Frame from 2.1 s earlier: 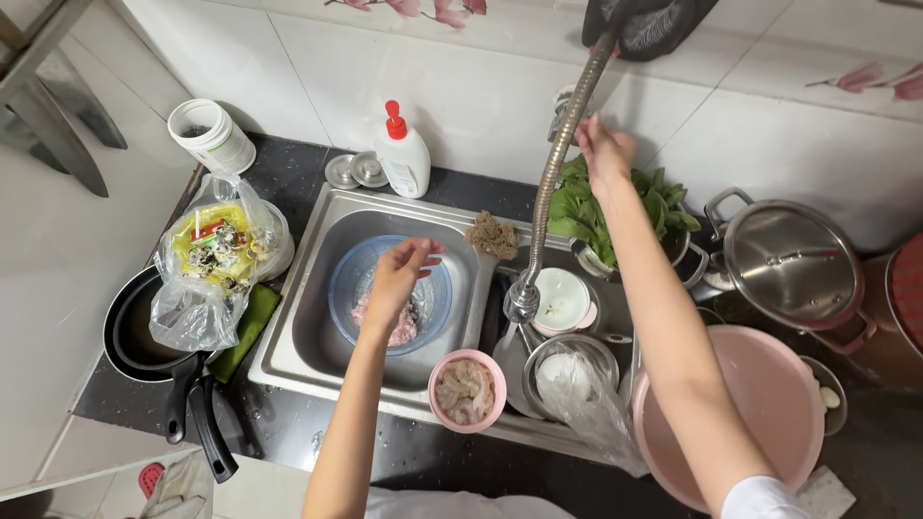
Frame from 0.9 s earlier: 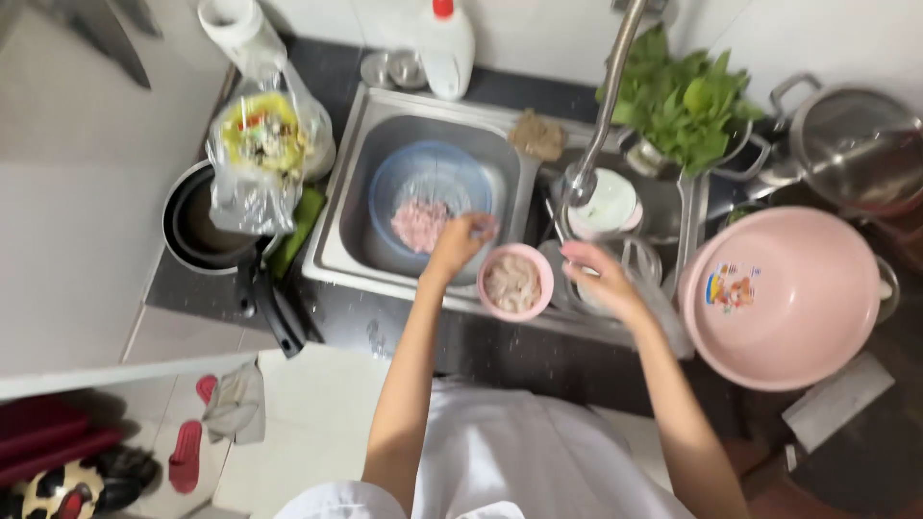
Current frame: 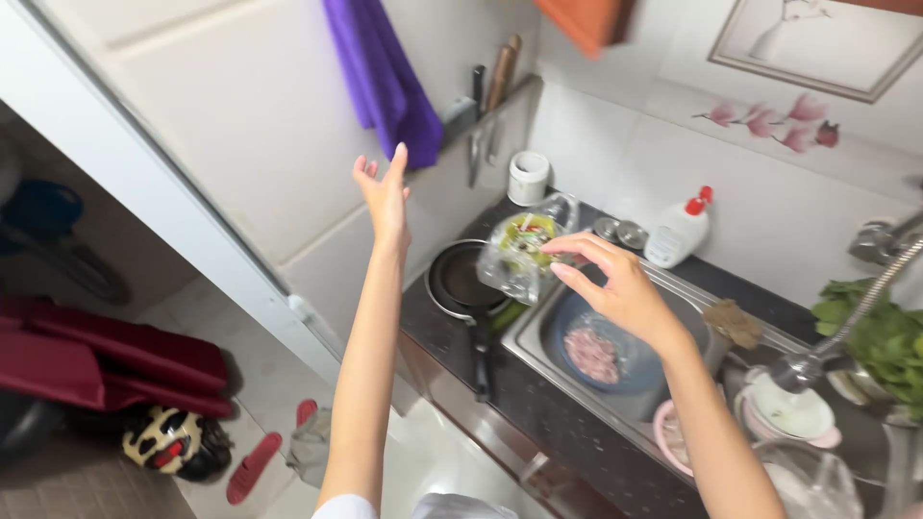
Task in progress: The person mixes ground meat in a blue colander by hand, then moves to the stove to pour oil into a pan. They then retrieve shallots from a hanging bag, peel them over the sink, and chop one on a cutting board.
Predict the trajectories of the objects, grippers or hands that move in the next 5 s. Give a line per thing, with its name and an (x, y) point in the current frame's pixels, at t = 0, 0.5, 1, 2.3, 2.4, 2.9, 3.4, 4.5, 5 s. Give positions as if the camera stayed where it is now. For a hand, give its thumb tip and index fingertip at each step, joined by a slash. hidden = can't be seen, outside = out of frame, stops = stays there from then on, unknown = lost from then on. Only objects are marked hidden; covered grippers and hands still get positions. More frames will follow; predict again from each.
small dark frying pan: (469, 277) (469, 277) (469, 277) (477, 252) (459, 254) (523, 275) outside hidden hidden
purple towel: (384, 79) (389, 52) (370, 113) (363, 98) (363, 98) (363, 98) hidden hidden hidden
left hand: (398, 150)/(364, 152) (412, 138)/(410, 132) (367, 123)/(385, 123) (407, 306)/(417, 314) (409, 303)/(418, 310) (485, 338)/(493, 346) outside unknown
right hand: (556, 270)/(549, 249) (393, 100)/(419, 57) (404, 217)/(406, 198) (499, 302)/(496, 315) (495, 303)/(489, 316) (543, 387)/(551, 384) outside unknown

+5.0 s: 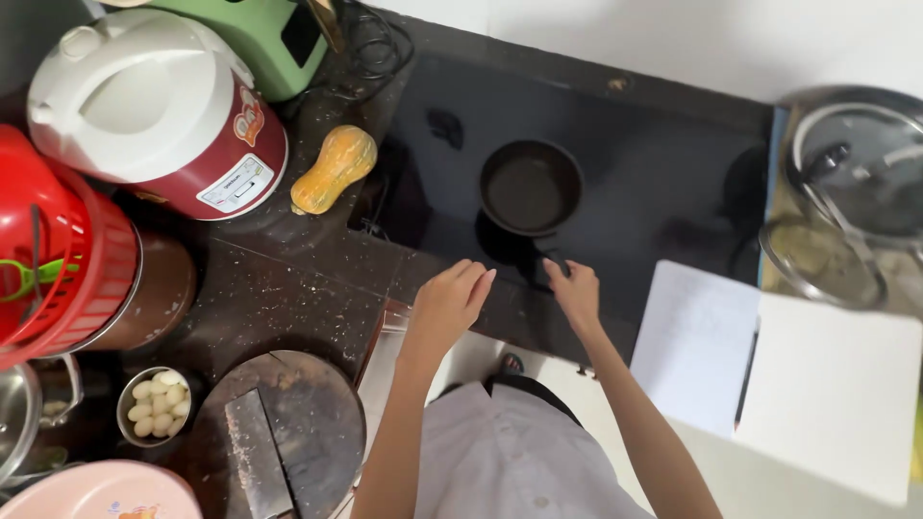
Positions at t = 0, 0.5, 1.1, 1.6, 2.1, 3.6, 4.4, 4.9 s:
small dark frying pan: (529, 187) (506, 137) (448, 72) stops
left hand: (491, 274)/(479, 284) (462, 216)/(453, 226) (402, 269)/(409, 281) outside outside (718, 263)/(718, 262) (730, 157)/(726, 156) (840, 125)/(847, 90)
right hand: (548, 259)/(554, 276) (518, 201)/(529, 212) (465, 215)/(477, 190) outside outside (870, 335)/(879, 310) outside outside

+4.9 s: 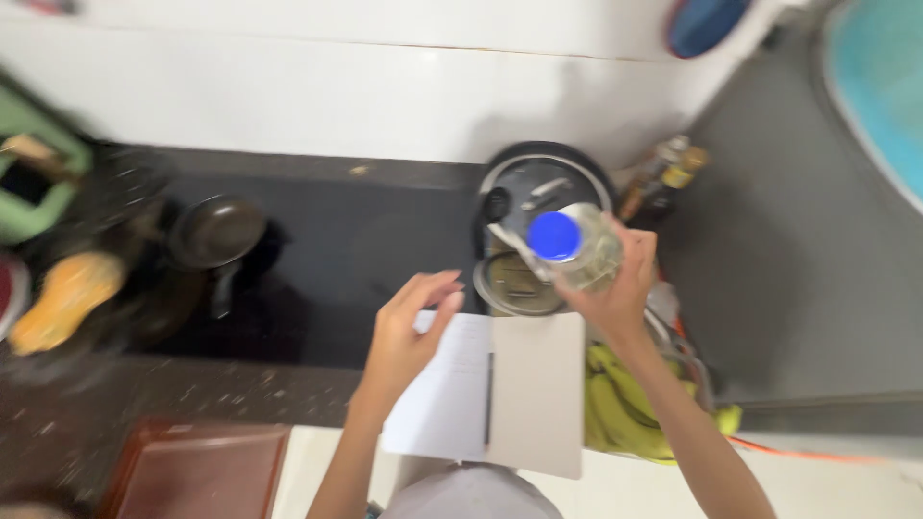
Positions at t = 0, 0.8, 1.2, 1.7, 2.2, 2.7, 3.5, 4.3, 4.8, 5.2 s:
small dark frying pan: (219, 234) (219, 234) (219, 234) (219, 234) (219, 234) (219, 234) (219, 234) (219, 234) (219, 234) (264, 247)
cooking oil bottle with blue cap: (581, 249) (121, 509) (174, 439) (319, 308) (324, 292) (331, 283) (313, 283) (309, 287) (318, 293) (315, 294)
left hand: (457, 299)/(455, 273) (166, 434)/(139, 435) (203, 374)/(191, 377) (323, 356)/(326, 355) (365, 374)/(360, 344) (334, 367)/(322, 338) (332, 356)/(323, 327) (333, 353)/(326, 325) (294, 314)/(292, 316) (308, 314)/(304, 322)
right hand: (561, 270)/(620, 218) (277, 456)/(281, 399) (294, 418)/(308, 370) (348, 316)/(391, 292) (352, 311)/(402, 294) (356, 304)/(406, 292) (340, 303)/(388, 284) (337, 304)/(383, 284) (342, 301)/(386, 282) (337, 296)/(383, 277)

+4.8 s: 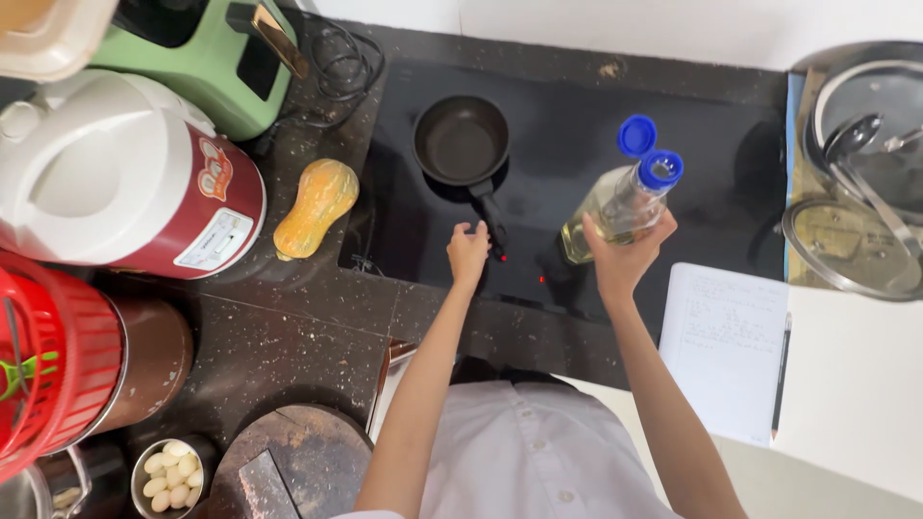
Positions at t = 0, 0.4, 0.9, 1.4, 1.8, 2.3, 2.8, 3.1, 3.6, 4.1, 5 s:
small dark frying pan: (461, 141) (469, 142) (482, 155) (474, 150) stops
cooking oil bottle with blue cap: (616, 209) (617, 208) (616, 203) (605, 177) (605, 191) (556, 198) (565, 200) (572, 196) (572, 191) stops
left hand: (482, 222)/(471, 222) (493, 222)/(484, 230) (474, 238)/(445, 217) (610, 209)/(591, 136) (585, 224)/(583, 167) (415, 180)/(415, 183) stops
right hand: (585, 217)/(652, 201) (586, 211)/(654, 196) (576, 208)/(648, 207) (643, 202)/(664, 170) (599, 223)/(610, 157) (543, 220)/(573, 161) (551, 219)/(583, 160) (552, 215)/(583, 156) (549, 214)/(578, 155) (547, 210)/(575, 149) (554, 206)/(584, 148)

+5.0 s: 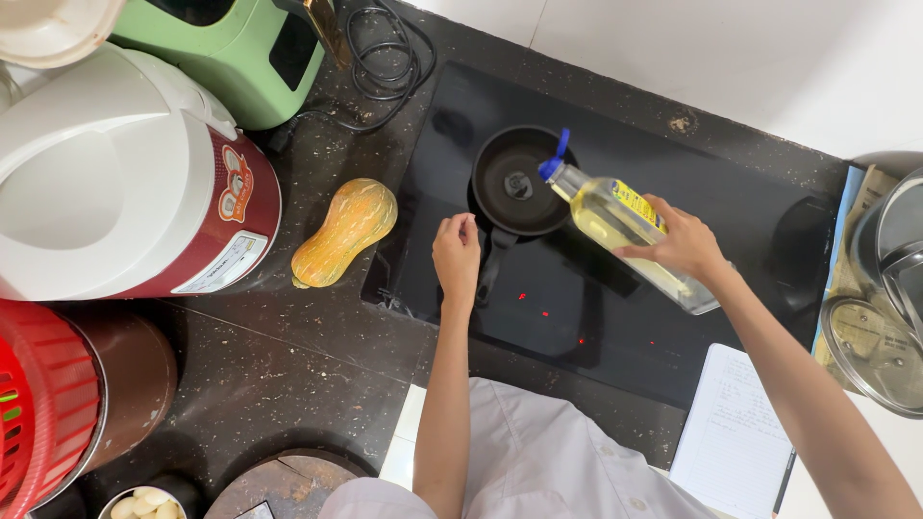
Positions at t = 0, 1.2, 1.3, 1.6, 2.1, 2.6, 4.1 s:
cooking oil bottle with blue cap: (632, 235) outside outside outside outside outside outside
left hand: (471, 218)/(473, 217) (775, 324)/(774, 316) (820, 345)/(818, 337) (897, 349)/(890, 342) outside/(915, 343) outside outside
right hand: (618, 255)/(648, 197) outside outside outside outside outside outside

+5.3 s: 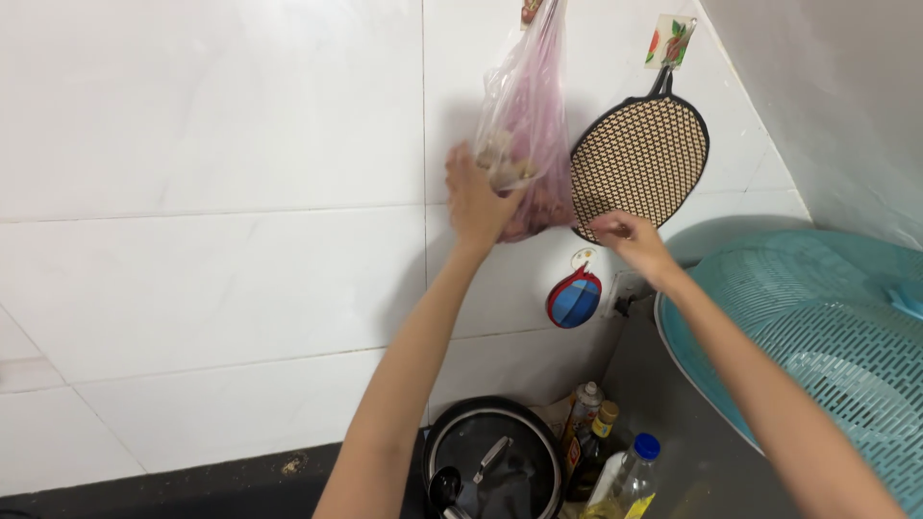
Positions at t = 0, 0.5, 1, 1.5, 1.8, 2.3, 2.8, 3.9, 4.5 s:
pink plastic bag of shallots: (539, 173) (530, 190) (529, 181) (535, 181) (514, 190) (529, 171) (556, 169) (562, 144) (551, 134)
clear plastic bag of ginger: (505, 130) (492, 106) (462, 113) (490, 111) stops
left hand: (522, 181)/(465, 143) (460, 152)/(471, 126) (539, 164)/(519, 115) (540, 148)/(531, 134) (525, 144)/(527, 129) (536, 91)/(529, 85) (547, 250)/(522, 251) (519, 144)/(567, 133) (515, 123)/(560, 102)
right hand: (599, 235)/(590, 228) (554, 182)/(588, 144) (561, 168)/(569, 123) (551, 153)/(543, 127) (532, 137)/(517, 103) (534, 83)/(545, 82) (569, 128)/(565, 129) (568, 144)/(556, 139) (559, 142)/(575, 129)

